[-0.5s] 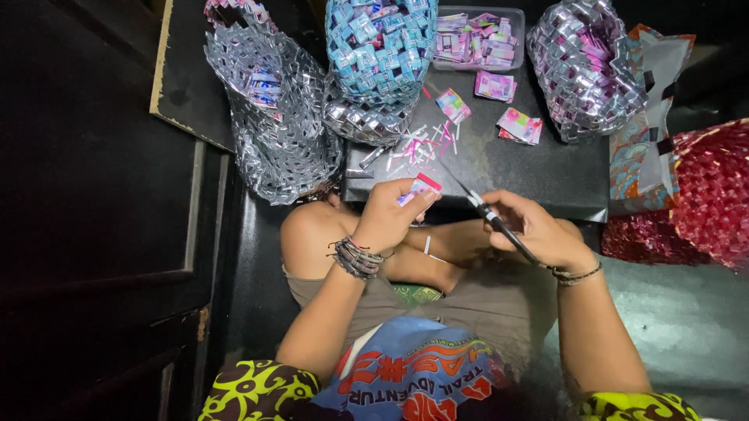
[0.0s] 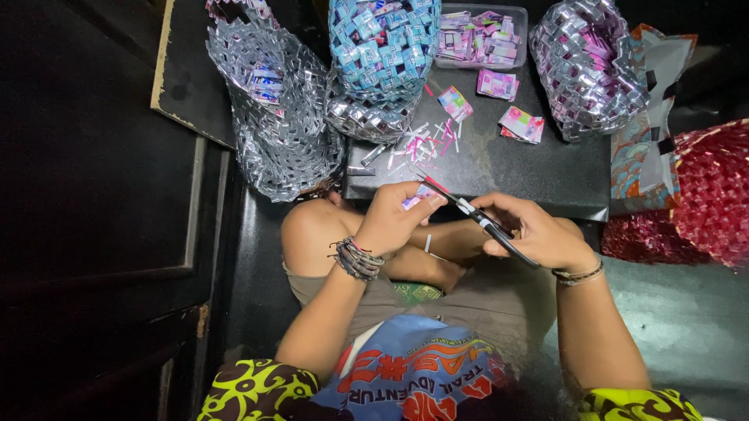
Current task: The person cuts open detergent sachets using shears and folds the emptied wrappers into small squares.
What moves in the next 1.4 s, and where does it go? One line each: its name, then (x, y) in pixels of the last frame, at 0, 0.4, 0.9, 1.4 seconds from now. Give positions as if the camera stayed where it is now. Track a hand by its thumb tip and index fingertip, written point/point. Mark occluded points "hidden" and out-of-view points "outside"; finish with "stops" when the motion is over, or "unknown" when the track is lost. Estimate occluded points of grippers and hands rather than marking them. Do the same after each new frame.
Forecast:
black-handled shears: (477, 216) (476, 217) (476, 211) (470, 171)
pink and purple detergent sachet: (418, 196) (417, 197) (416, 193) (414, 172)
left hand: (443, 199)/(434, 218) (444, 199)/(433, 221) (441, 194)/(432, 213) (417, 178)/(431, 172)
right hand: (481, 248)/(471, 210) (479, 246)/(471, 213) (480, 241)/(476, 212) (483, 197)/(484, 170)

